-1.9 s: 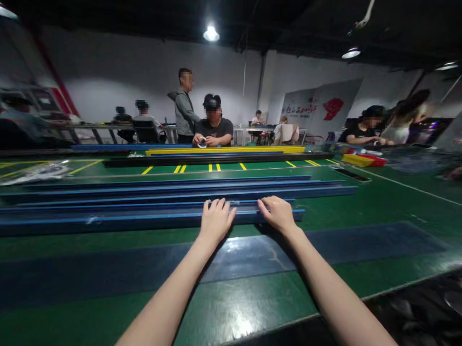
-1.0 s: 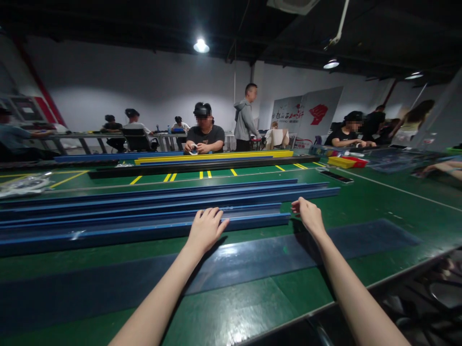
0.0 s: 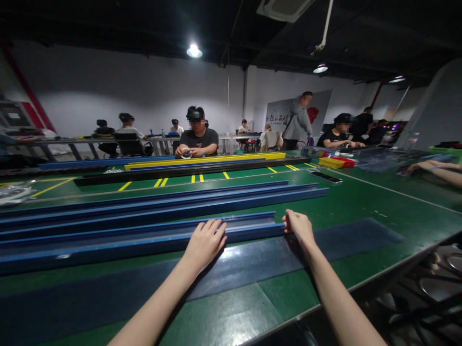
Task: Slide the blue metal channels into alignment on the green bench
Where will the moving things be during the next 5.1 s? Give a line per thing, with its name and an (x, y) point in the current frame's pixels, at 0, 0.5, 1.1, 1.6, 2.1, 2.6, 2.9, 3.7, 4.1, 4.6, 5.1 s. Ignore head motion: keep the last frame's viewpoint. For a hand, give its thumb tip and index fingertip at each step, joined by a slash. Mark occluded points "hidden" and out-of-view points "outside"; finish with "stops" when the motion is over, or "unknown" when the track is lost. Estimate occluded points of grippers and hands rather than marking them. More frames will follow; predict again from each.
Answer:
left hand: (224, 236)/(227, 226) (239, 233)/(240, 228) (240, 236)/(245, 227) (241, 235)/(241, 224) (240, 234)/(239, 224) (240, 234)/(238, 226) (239, 234)/(237, 228) stops
right hand: (286, 210)/(283, 220) (284, 207)/(282, 221) (274, 215)/(279, 221) (274, 215)/(278, 220) (274, 212)/(276, 219) (274, 213)/(276, 219) (274, 215)/(277, 220) stops

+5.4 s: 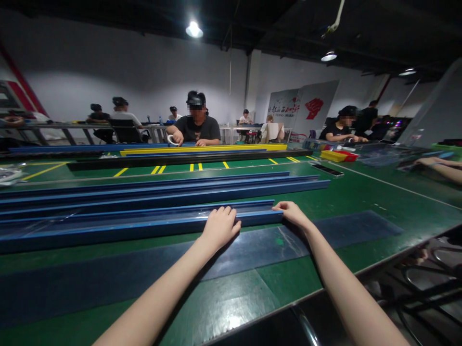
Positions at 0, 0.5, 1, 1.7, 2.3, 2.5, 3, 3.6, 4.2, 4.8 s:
long blue metal channel: (131, 224) (131, 224) (132, 224) (131, 224) (130, 223) (127, 224) (119, 224) (110, 227) (111, 225) (114, 225)
left hand: (239, 221)/(234, 218) (238, 221)/(233, 218) (238, 222)/(232, 219) (238, 221)/(232, 218) (234, 222)/(230, 220) (227, 224)/(223, 220) (213, 228)/(209, 222) (215, 226)/(209, 220) (215, 225)/(209, 220) (214, 229)/(210, 220)
right hand: (273, 208)/(275, 213) (272, 208)/(275, 214) (273, 208)/(276, 213) (277, 213)/(273, 213) (275, 212)/(273, 213) (275, 211)/(274, 214) (259, 207)/(262, 213) (237, 206)/(243, 212) (246, 202)/(250, 211) (254, 200)/(258, 211)

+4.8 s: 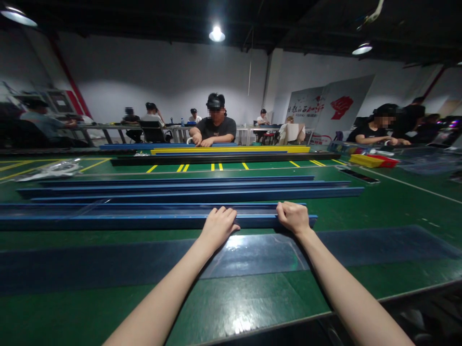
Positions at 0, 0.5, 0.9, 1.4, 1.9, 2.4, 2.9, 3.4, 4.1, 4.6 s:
left hand: (238, 228)/(234, 220) (238, 228)/(232, 222) (238, 228)/(232, 222) (238, 223)/(236, 218) (237, 222)/(235, 219) (238, 223)/(234, 220) (238, 222)/(234, 220) (239, 224)/(234, 219) (229, 225)/(221, 219) (227, 226)/(222, 218)
right hand: (279, 204)/(282, 215) (278, 203)/(282, 216) (278, 204)/(282, 216) (278, 204)/(282, 216) (278, 204)/(281, 215) (259, 207)/(263, 215) (258, 207)/(262, 215) (256, 207)/(260, 215) (247, 205)/(252, 214) (262, 203)/(267, 214)

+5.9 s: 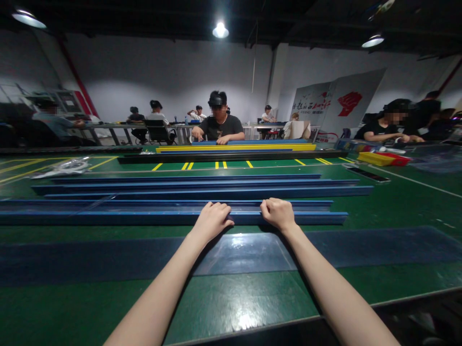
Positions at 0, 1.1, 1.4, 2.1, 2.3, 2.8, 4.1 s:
long blue metal channel: (171, 212) (176, 212) (176, 212) (176, 212) (176, 212) (177, 212) (186, 212)
right hand: (264, 201)/(267, 211) (272, 201)/(275, 211) (272, 201)/(275, 211) (268, 203)/(274, 212) (258, 209)/(266, 214) (252, 215)/(263, 216) (252, 217)/(261, 216)

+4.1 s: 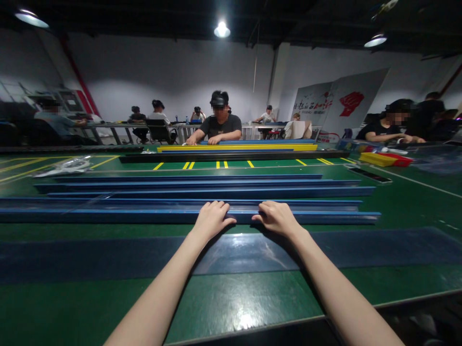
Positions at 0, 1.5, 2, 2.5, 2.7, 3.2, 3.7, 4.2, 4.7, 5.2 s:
long blue metal channel: (187, 211) (194, 210) (194, 210) (194, 210) (194, 210) (194, 210) (194, 210) (197, 210) (204, 210) (205, 210)
right hand: (253, 216)/(262, 216) (266, 214)/(265, 209) (264, 216)/(263, 211) (264, 215)/(264, 210) (264, 214)/(266, 214) (263, 214)/(266, 214) (254, 215)/(258, 215) (261, 213)/(266, 216) (274, 213)/(278, 215) (252, 216)/(257, 214)

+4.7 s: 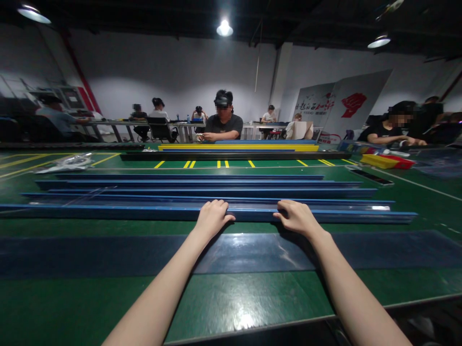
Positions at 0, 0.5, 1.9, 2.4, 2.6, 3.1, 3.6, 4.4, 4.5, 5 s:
long blue metal channel: (206, 209) (207, 209) (220, 210) stops
right hand: (276, 213)/(280, 215) (254, 215)/(259, 214) (267, 215)/(267, 212) (260, 218)/(258, 210) (260, 218)/(258, 210) (260, 217)/(259, 211) (260, 217)/(258, 211) (261, 215)/(263, 216) (261, 215)/(263, 216) (252, 217)/(256, 214)

